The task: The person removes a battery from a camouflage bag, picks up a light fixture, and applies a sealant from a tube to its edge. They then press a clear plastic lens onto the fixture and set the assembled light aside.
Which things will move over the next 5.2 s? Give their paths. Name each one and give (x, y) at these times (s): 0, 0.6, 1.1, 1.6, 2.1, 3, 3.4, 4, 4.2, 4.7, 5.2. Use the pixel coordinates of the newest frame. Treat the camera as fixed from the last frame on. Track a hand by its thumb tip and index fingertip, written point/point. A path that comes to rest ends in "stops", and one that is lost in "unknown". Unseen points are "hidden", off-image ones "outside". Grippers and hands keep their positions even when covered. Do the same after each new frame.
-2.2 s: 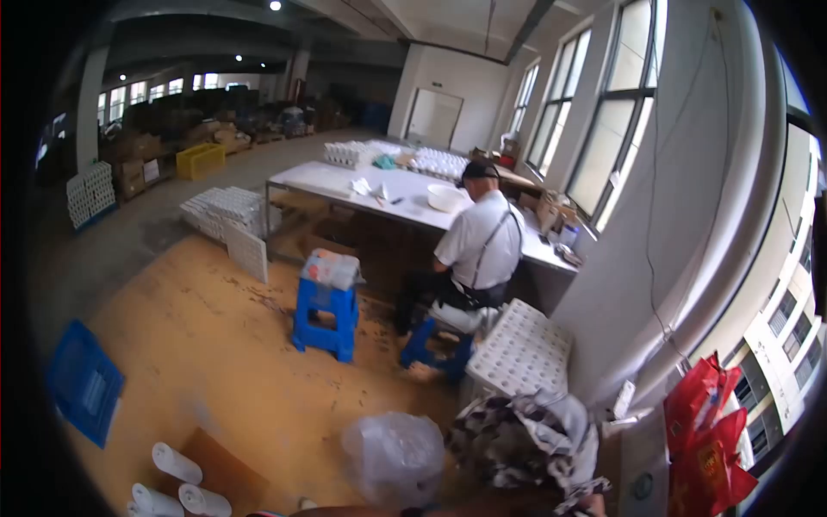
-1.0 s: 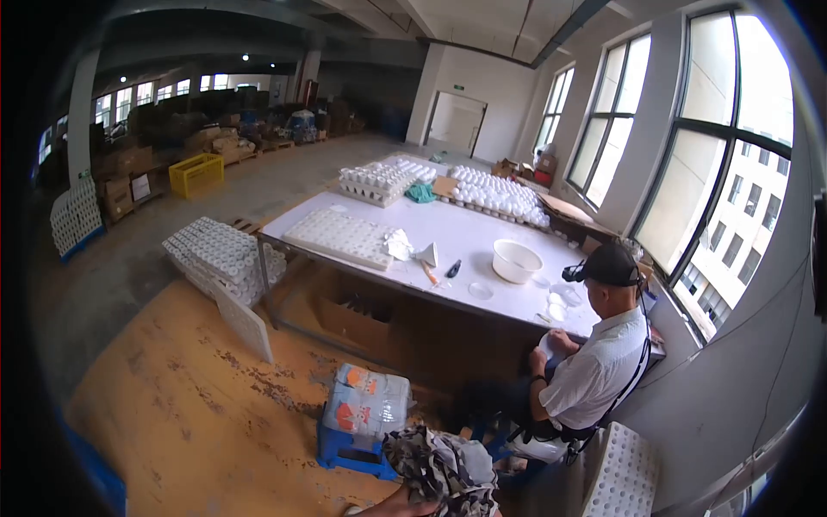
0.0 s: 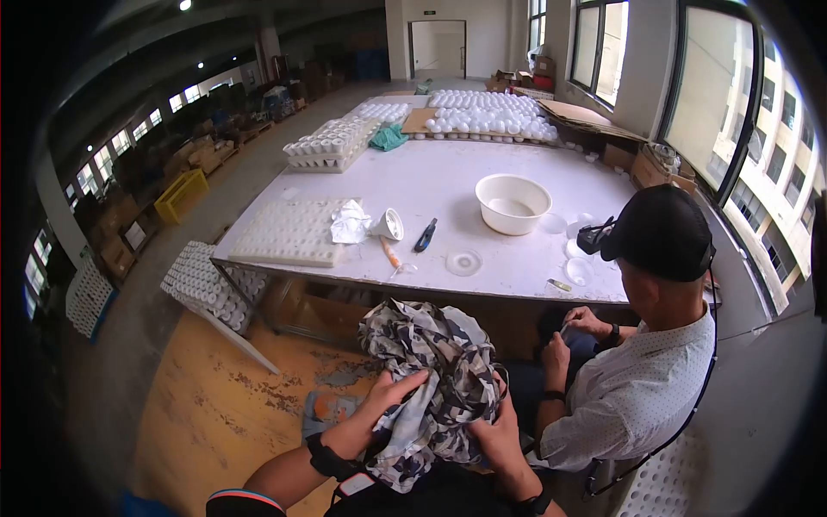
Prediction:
camouflage bag: (430, 385) (418, 252) (415, 166) (408, 210) (405, 205) (407, 201) (405, 202) (406, 194) stops
small gray drawstring pouch: hidden hidden hidden hidden hidden hidden hidden hidden (419, 179) (419, 186) (416, 239)
left hand: (422, 371)/(430, 363) (384, 204)/(394, 205) (389, 129)/(397, 132) (388, 181)/(393, 184) (367, 152)/(366, 150) (408, 180)/(407, 173) (407, 180)/(412, 175) (415, 173)/(419, 174) (405, 170)/(405, 169) (413, 183)/(410, 187) (412, 236)/(410, 235)
right hand: (462, 417)/(486, 373) (434, 229)/(443, 220) (431, 144)/(431, 142) (418, 186)/(423, 178) (434, 198)/(437, 197) (423, 189)/(433, 189) (425, 187)/(431, 188) (408, 185)/(408, 179) (415, 185)/(418, 178) (415, 197)/(418, 186) (420, 246)/(428, 251)

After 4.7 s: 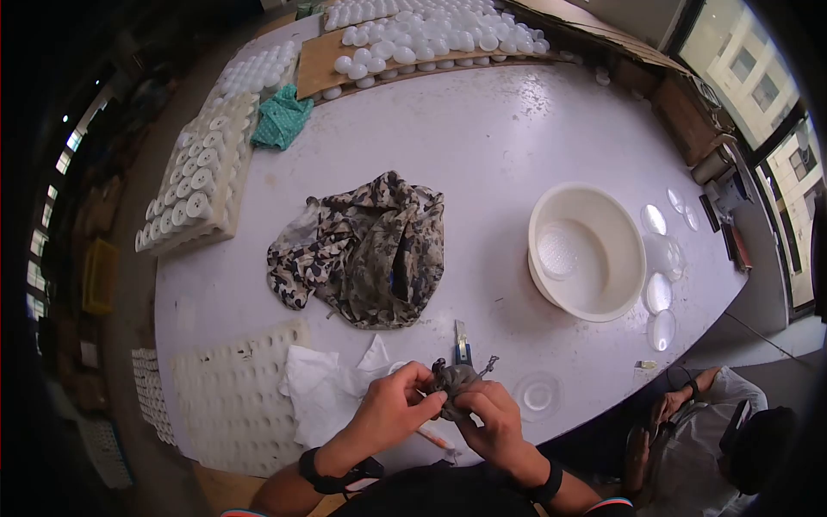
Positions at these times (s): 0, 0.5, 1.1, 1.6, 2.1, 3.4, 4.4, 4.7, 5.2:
small gray drawstring pouch: (455, 385) (484, 461) (507, 440) (505, 429) (510, 423) (509, 426) (508, 432) stops
left hand: (442, 396)/(434, 391) (481, 471)/(475, 466) (497, 464)/(498, 416) (492, 452)/(492, 431) (505, 445)/(506, 424) (510, 443)/(509, 419) (501, 451)/(502, 429) stops
right hand: (458, 416)/(459, 401) (497, 471)/(505, 461) (517, 454)/(521, 434) (534, 435)/(541, 426) (532, 425)/(536, 418) (530, 427)/(530, 421) (531, 433)/(531, 425) (543, 424)/(543, 418) (541, 424)/(538, 421)

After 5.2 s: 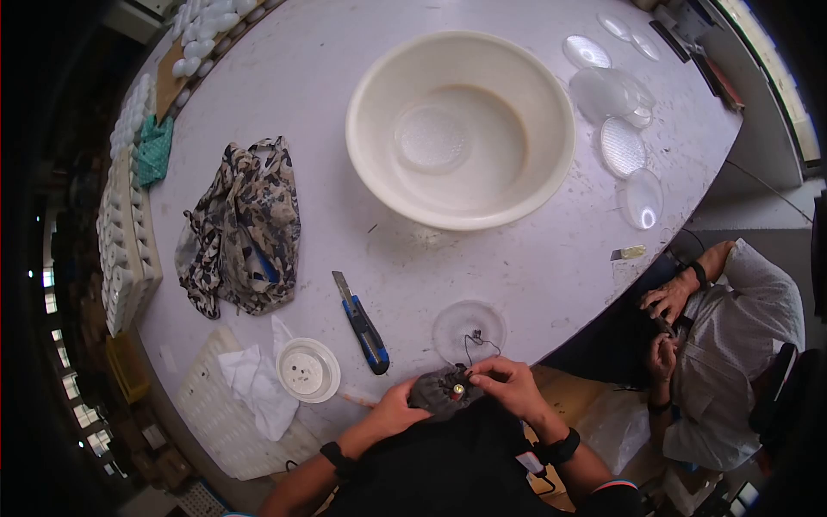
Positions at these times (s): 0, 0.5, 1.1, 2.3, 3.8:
small gray drawstring pouch: (443, 392) (439, 391) (440, 390) (433, 412) (432, 405)
left hand: (435, 411)/(437, 382) (432, 410)/(435, 380) (433, 411)/(436, 382) (427, 432)/(429, 400) (424, 426)/(421, 397)
right hand: (473, 378)/(470, 373) (466, 385)/(460, 377) (463, 374)/(461, 370) (456, 416)/(456, 406) (440, 422)/(443, 402)

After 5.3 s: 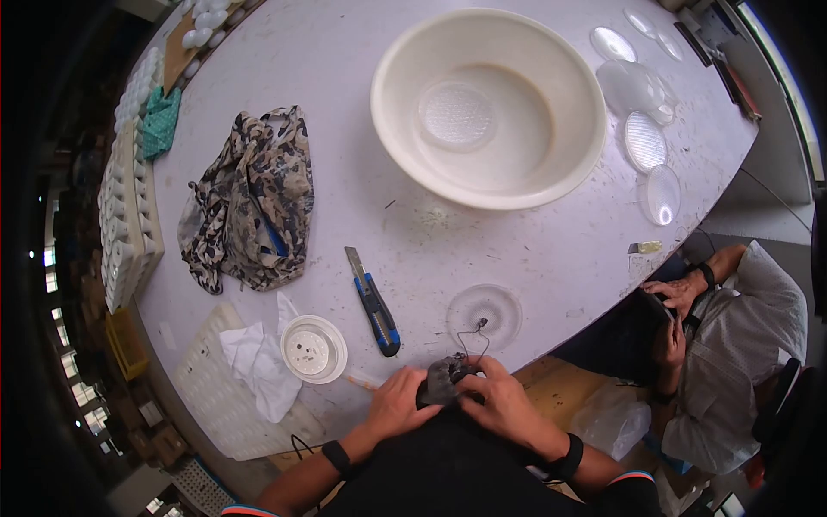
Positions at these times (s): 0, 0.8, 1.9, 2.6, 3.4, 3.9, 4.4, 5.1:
small gray drawstring pouch: (445, 383) (450, 380) (462, 381) (459, 387) (441, 384) (440, 381) (439, 378) (428, 374)
left hand: (437, 405)/(427, 378) (443, 396)/(437, 371) (457, 395)/(452, 374) (447, 403)/(445, 383) (438, 401)/(432, 380) (439, 397)/(431, 377) (436, 395)/(430, 376) (428, 394)/(418, 366)
right hand: (461, 401)/(459, 388) (470, 391)/(462, 382) (490, 355)/(487, 349) (517, 344)/(511, 339) (533, 362)/(523, 365) (513, 376)/(508, 368) (500, 379)/(501, 377) (496, 379)/(496, 352)

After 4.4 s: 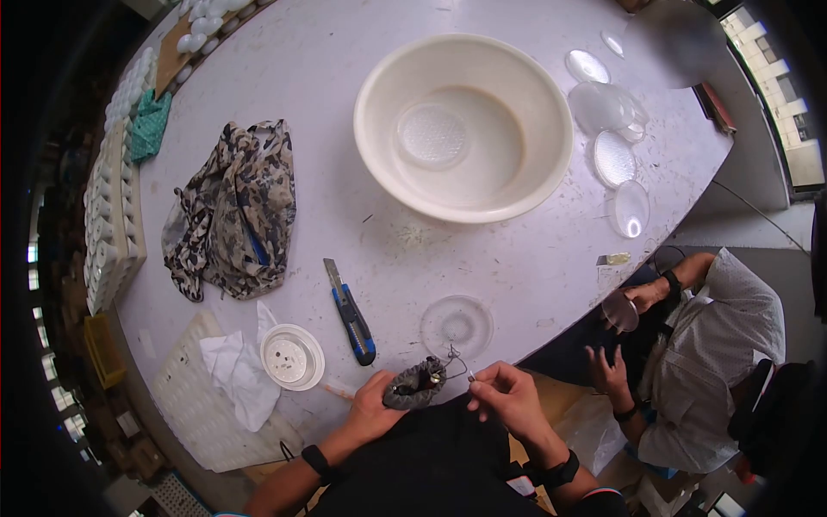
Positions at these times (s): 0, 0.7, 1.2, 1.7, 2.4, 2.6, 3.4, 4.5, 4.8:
small gray drawstring pouch: (413, 385) (403, 379) (426, 383) (435, 379) (427, 382) (423, 388) (414, 384) (406, 385) (405, 388)
left hand: (412, 402)/(405, 383) (403, 399)/(393, 371) (420, 394)/(415, 366) (428, 398)/(418, 370) (429, 400)/(419, 368) (424, 405)/(416, 375) (397, 408)/(396, 385) (404, 408)/(391, 382) (406, 408)/(393, 380)
right hand: (473, 384)/(474, 382) (469, 384)/(468, 358) (445, 378)/(440, 365) (489, 357)/(495, 352) (452, 391)/(455, 382) (454, 396)/(457, 388) (456, 390)/(450, 375) (425, 393)/(431, 381) (421, 396)/(422, 380)

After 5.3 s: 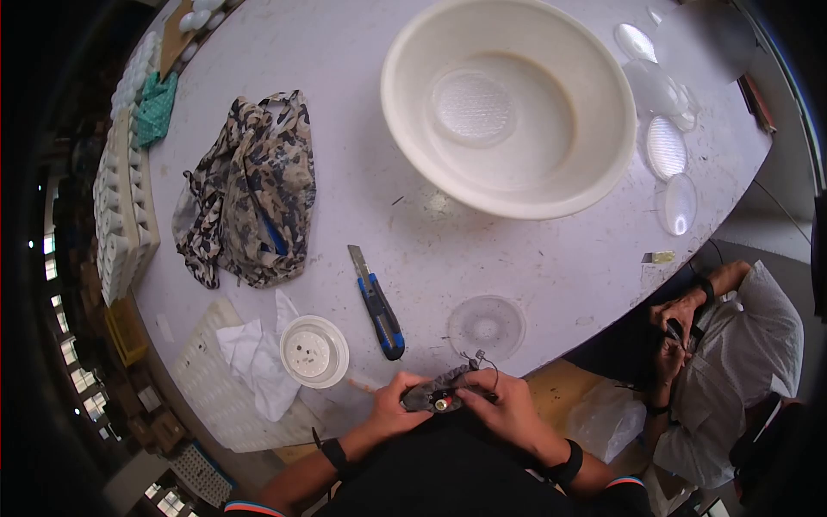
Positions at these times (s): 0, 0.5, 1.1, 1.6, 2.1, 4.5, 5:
small gray drawstring pouch: (435, 393) (444, 403) (448, 407) (438, 395) (432, 395) hidden (466, 449)
left hand: (434, 409)/(424, 378) (442, 415)/(427, 396) (448, 421)/(424, 401) (442, 417)/(417, 401) (434, 409)/(410, 391) unknown
right hand: (462, 393)/(461, 383) (475, 400)/(476, 384) (487, 402)/(485, 389) (475, 418)/(476, 404) (458, 420)/(453, 396) unknown

